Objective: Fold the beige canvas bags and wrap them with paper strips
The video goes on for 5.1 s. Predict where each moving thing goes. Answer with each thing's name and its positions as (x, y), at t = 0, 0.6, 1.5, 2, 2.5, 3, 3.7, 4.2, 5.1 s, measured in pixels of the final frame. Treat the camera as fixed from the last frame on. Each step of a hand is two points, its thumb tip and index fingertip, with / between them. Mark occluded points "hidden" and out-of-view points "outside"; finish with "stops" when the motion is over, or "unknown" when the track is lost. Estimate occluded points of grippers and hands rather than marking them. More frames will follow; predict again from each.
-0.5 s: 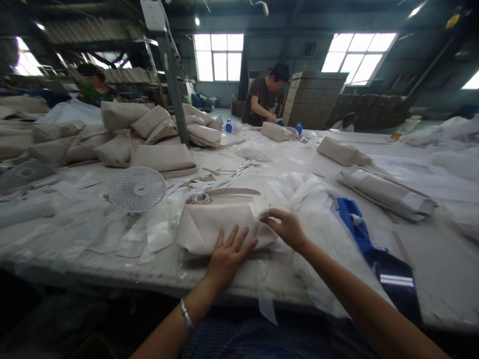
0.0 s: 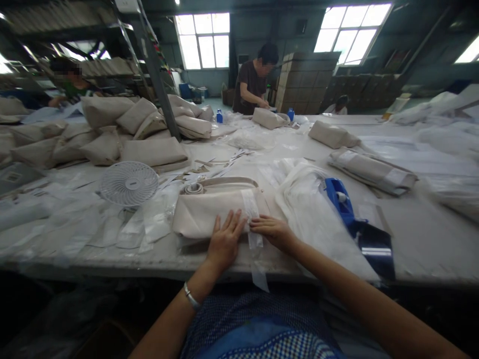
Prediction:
left hand: (235, 234)/(248, 218) (241, 234)/(254, 222) (242, 236)/(253, 223) (242, 235)/(254, 222) (242, 234)/(254, 222) (242, 236)/(254, 223) (250, 233)/(253, 228) (249, 232)/(254, 227) (248, 234)/(253, 231)
right hand: (258, 231)/(249, 231) (264, 279)/(251, 265) (261, 243)/(248, 232) (264, 238)/(252, 232) (263, 251)/(255, 251) (256, 231)/(254, 229) (267, 271)/(256, 256) (265, 275)/(251, 272) (263, 224)/(254, 222)

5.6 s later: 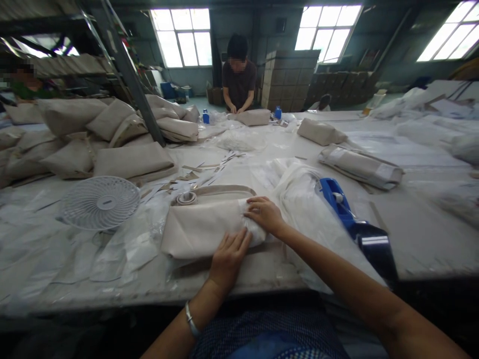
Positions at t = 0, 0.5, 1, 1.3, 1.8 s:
right hand: (246, 213)/(248, 212) (354, 209)/(352, 207) (365, 203)/(360, 205) (377, 233)/(366, 235) (376, 242)/(369, 243)

